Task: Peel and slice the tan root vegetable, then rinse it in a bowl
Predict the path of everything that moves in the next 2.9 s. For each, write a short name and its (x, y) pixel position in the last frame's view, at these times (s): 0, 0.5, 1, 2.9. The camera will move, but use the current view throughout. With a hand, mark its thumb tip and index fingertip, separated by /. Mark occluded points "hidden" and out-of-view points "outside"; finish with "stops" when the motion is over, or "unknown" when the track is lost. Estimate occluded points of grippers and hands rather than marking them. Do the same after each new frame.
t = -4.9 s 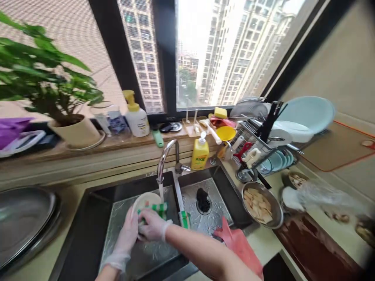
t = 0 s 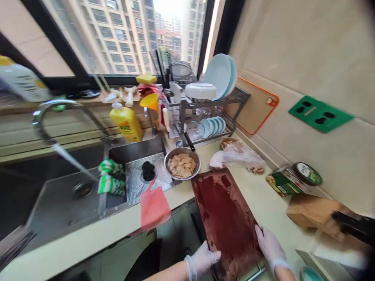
reddish-brown cutting board: (226, 221) (172, 228) (49, 243) (54, 184)

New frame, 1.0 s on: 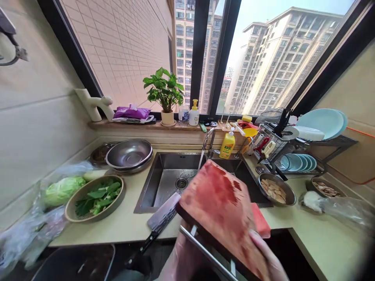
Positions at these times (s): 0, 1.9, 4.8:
reddish-brown cutting board: (221, 209) (187, 168) (196, 158)
left hand: (202, 233)/(205, 217) (178, 167)/(179, 161) (195, 153)/(193, 151)

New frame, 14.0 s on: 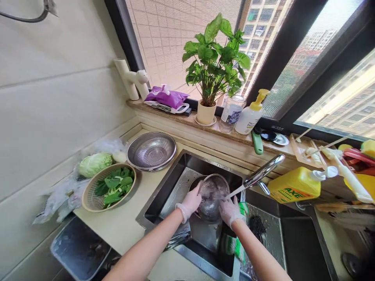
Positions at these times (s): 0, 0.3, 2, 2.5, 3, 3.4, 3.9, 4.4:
steel mixing bowl: (212, 195) (209, 188) (135, 135) stops
perforated steel colander: hidden (209, 207) (205, 195) (218, 201) (236, 220) (240, 214) (237, 209) (242, 216)
brown shredded vegetable strips: hidden (207, 204) (202, 195) (217, 199) (225, 214) (224, 204) (226, 197) (223, 206)
left hand: (200, 195)/(202, 181) (190, 190)/(205, 182) (131, 151)/(133, 149) (202, 211)/(203, 212) (216, 221)/(211, 219) (218, 214)/(218, 208) (215, 213)/(216, 206) (218, 217)/(220, 209)
right hand: (217, 209)/(214, 207) (214, 224)/(213, 218) (211, 212)/(210, 215) (230, 220)/(241, 210) (228, 213)/(226, 197) (221, 213)/(223, 187) (231, 214)/(232, 192) (226, 204)/(224, 190)

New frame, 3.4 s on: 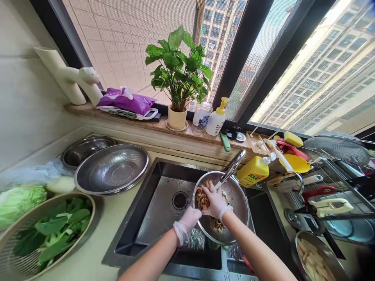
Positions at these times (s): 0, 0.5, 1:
brown shredded vegetable strips: (207, 203) (207, 195) (206, 205)
right hand: (205, 212)/(203, 187) (214, 210)/(212, 189) (209, 202)/(205, 190)

